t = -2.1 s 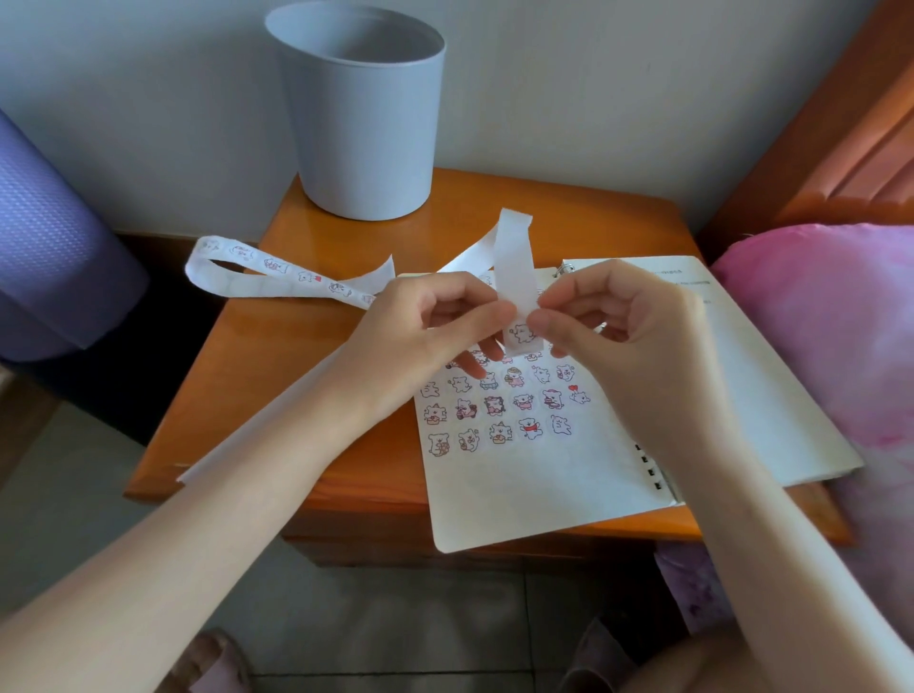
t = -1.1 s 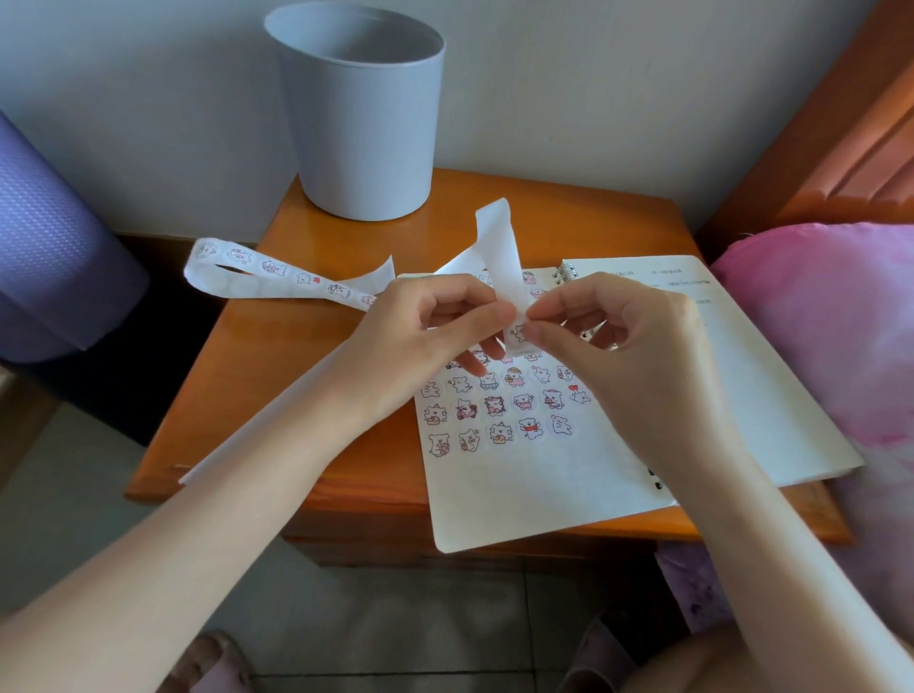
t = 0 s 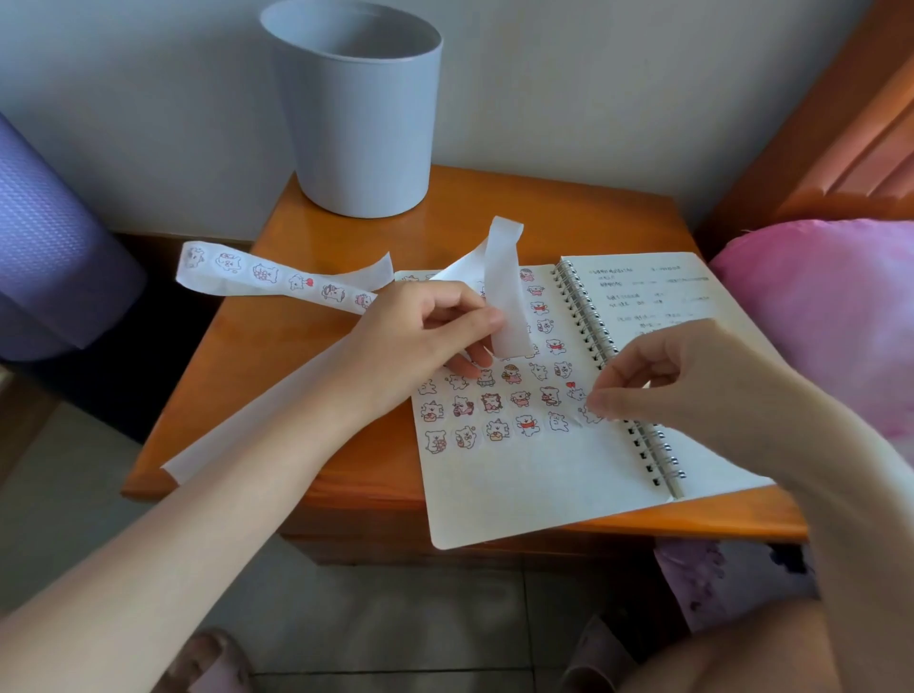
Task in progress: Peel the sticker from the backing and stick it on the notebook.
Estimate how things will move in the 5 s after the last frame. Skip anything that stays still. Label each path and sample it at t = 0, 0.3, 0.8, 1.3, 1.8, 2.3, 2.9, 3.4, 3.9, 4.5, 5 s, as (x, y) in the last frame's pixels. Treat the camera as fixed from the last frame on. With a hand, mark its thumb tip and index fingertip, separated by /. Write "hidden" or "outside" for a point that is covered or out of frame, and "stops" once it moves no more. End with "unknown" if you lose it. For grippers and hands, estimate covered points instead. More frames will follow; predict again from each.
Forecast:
left hand: (505, 309)/(518, 324) (505, 310)/(518, 326) (503, 309)/(514, 328) (502, 313)/(513, 329) (501, 314)/(512, 330) (502, 311)/(514, 330) (499, 293)/(510, 310) (506, 303)/(513, 302) (507, 304)/(511, 311) (507, 305)/(514, 315) (494, 296)/(502, 319)
right hand: (571, 398)/(587, 403) (571, 396)/(586, 404) (571, 401)/(584, 409) (578, 403)/(607, 374) (556, 416)/(599, 373) (573, 416)/(599, 372) (508, 339)/(517, 322) (516, 314)/(521, 296) (515, 314)/(517, 300) (514, 320)/(516, 309) (502, 332)/(512, 326)

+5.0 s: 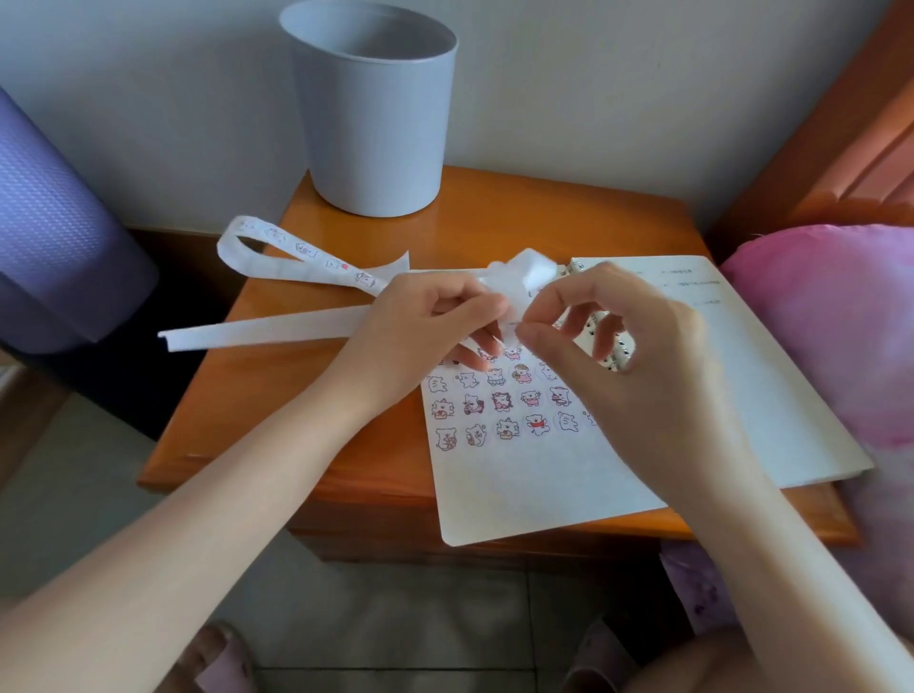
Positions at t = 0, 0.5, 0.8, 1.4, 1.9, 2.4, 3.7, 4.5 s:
cartoon animal sticker with blue outfit: (516, 334) (457, 469) stops
left hand: (506, 296)/(514, 320) (506, 305)/(518, 324) (506, 305)/(518, 324) (506, 306)/(517, 327) (507, 307)/(515, 330) (506, 306)/(516, 331) (500, 272)/(517, 306) (513, 295)/(511, 311)
right hand: (515, 331)/(525, 326) (451, 447)/(457, 457) (451, 449)/(456, 459) (451, 451)/(453, 462) (436, 441)/(469, 426) (457, 446)/(474, 430) (525, 316)/(529, 303) (522, 325)/(528, 317)

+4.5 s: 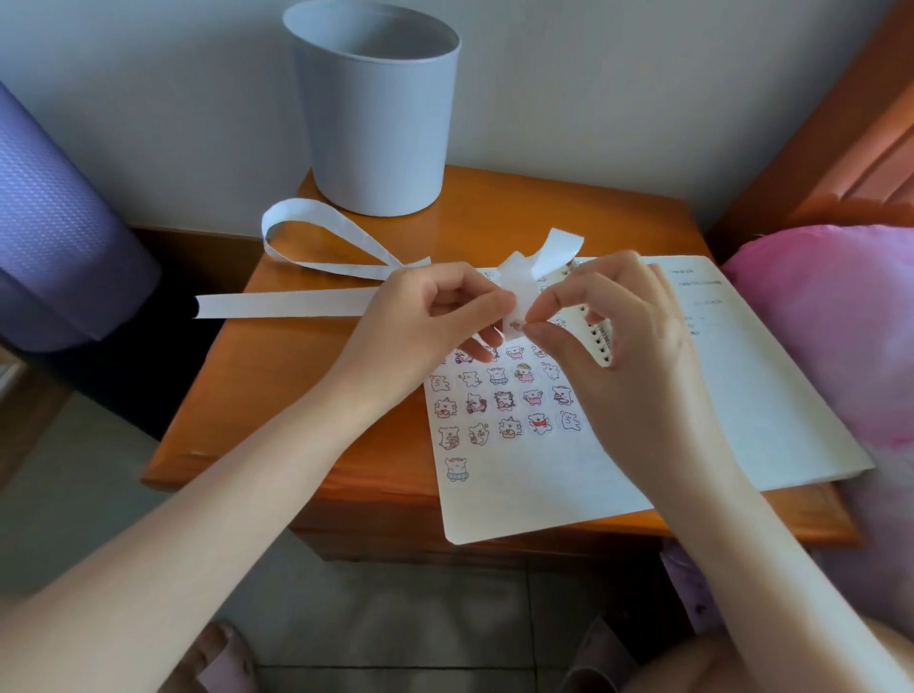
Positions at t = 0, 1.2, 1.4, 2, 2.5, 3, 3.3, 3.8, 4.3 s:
long white sticker backing strip: (520, 286) (525, 303) (525, 304) (523, 303) (522, 302) (521, 302) (520, 300) (516, 288) (514, 281)
cartoon sticker with pink outfit: (517, 327) (489, 464) stops
left hand: (515, 295)/(514, 310) (512, 304)/(515, 323) (511, 306)/(515, 323) (510, 305)/(513, 324) (511, 305)/(511, 326) (510, 304)/(512, 325) (506, 293)/(513, 311) (501, 273)/(513, 301) (512, 296)/(517, 308)
right hand: (524, 324)/(530, 316) (478, 442)/(484, 450) (480, 442)/(487, 452) (464, 431)/(507, 414) (459, 435)/(510, 414) (484, 456)/(508, 420) (533, 334)/(553, 330) (525, 315)/(542, 299) (529, 314)/(527, 300)

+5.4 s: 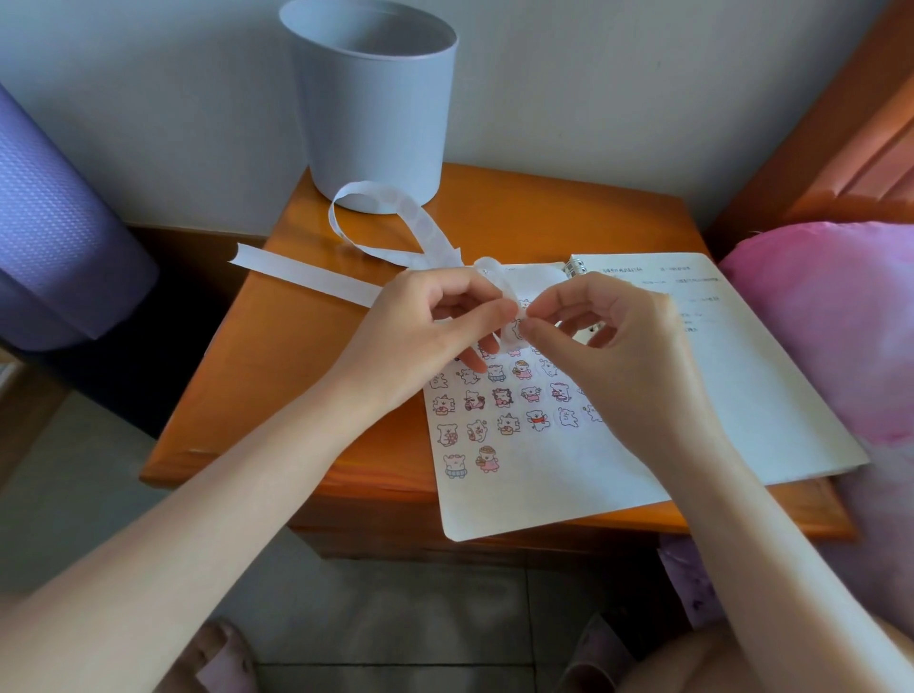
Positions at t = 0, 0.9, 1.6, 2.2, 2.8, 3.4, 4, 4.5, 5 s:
white cartoon animal sticker: (520, 326) (533, 416) (520, 450) stops
left hand: (515, 304)/(520, 314) (509, 304)/(514, 324) (511, 303)/(513, 323) (511, 303)/(514, 325) (510, 304)/(509, 327) (510, 304)/(510, 325) (505, 286)/(504, 305) (517, 302)/(521, 311) (519, 304)/(521, 317)
right hand: (520, 320)/(522, 311) (519, 400)/(526, 401) (507, 439)/(513, 438) (504, 441)/(515, 441) (508, 436)/(525, 411) (498, 442)/(523, 408) (517, 332)/(529, 321) (528, 314)/(529, 299) (528, 321)/(525, 309)

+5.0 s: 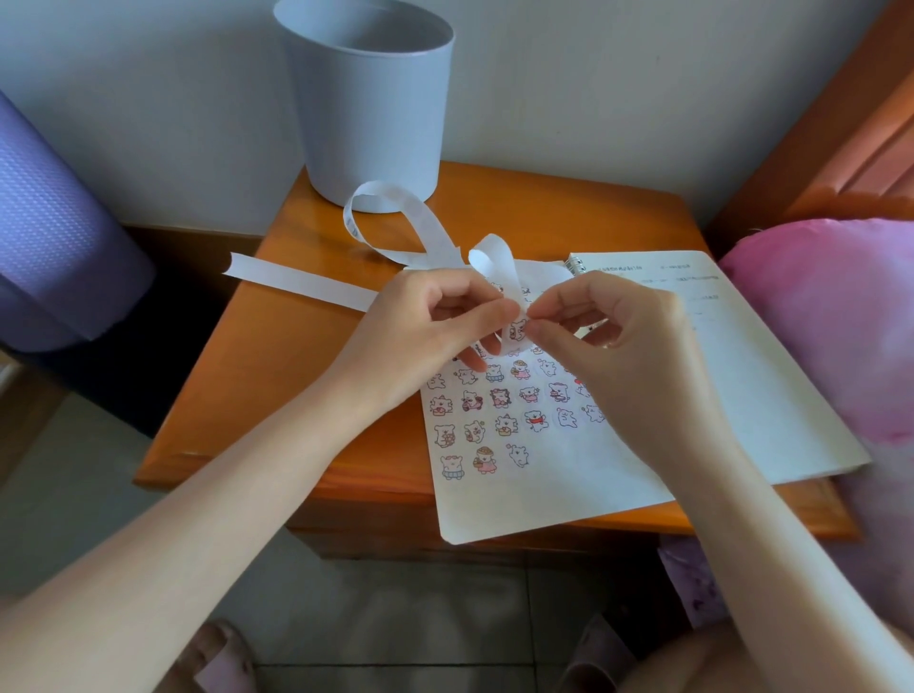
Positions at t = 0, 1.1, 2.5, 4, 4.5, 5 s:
long white sticker backing strip: (507, 281) (516, 293) (516, 294) (510, 288) (527, 281) (514, 286)
red-outlined cartoon animal sticker: (517, 330) (551, 443) (544, 449) stops
red-outlined cartoon bear sticker: hidden hidden hidden (512, 343) (524, 320) (525, 326)
left hand: (517, 303)/(520, 317) (508, 305)/(511, 326) (510, 304)/(514, 326) (501, 286)/(507, 309) (498, 272)/(512, 308) (523, 310)/(526, 315)
right hand: (526, 321)/(523, 309) (537, 428)/(544, 432) (525, 438)/(540, 438) (532, 334)/(545, 323) (530, 318)/(540, 305) (535, 318)/(532, 306)

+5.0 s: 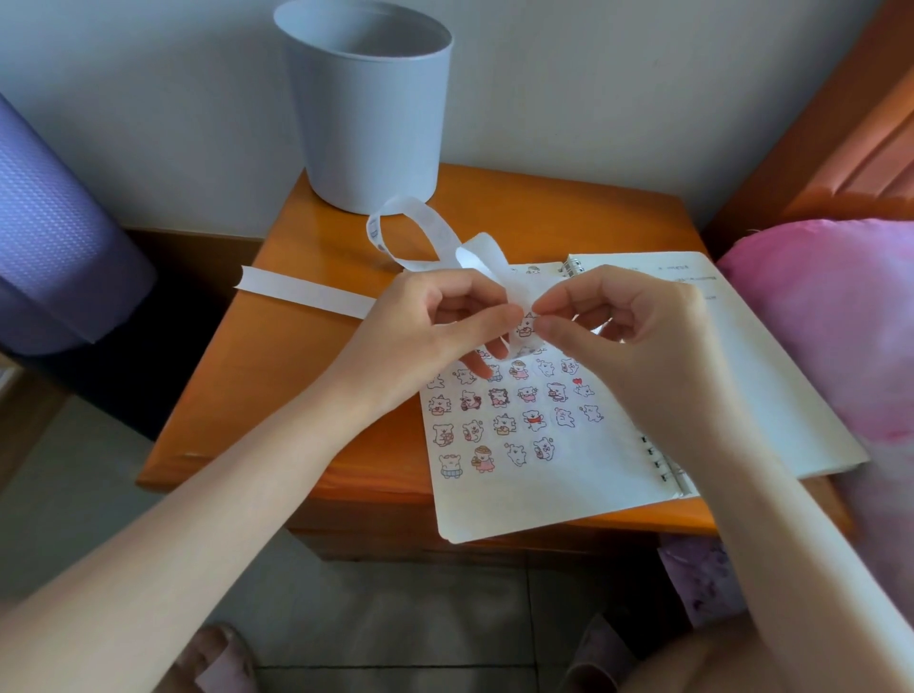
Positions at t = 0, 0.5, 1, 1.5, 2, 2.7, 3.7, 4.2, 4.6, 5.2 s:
red-outlined cartoon bear sticker: (524, 327) (522, 336) (583, 424) (578, 443) stops
dark-accented cartoon animal sticker: hidden hidden hidden hidden hidden hidden (520, 350) (514, 337) (520, 331) (525, 338)
left hand: (521, 311)/(525, 316) (515, 309)/(520, 325) (510, 309)/(516, 331) (510, 310)/(516, 330) (508, 311)/(514, 330) (509, 312)/(515, 331) (506, 295)/(512, 315) (499, 281)/(512, 302) (522, 302)/(521, 321) (525, 315)/(522, 333)
right hand: (533, 319)/(530, 307) (528, 329)/(528, 325) (570, 417)/(577, 415) (560, 435)/(569, 436) (563, 434)/(572, 438) (562, 420)/(592, 392) (536, 338)/(540, 323) (517, 334)/(534, 314) (526, 324)/(531, 312) (530, 328)/(529, 321)

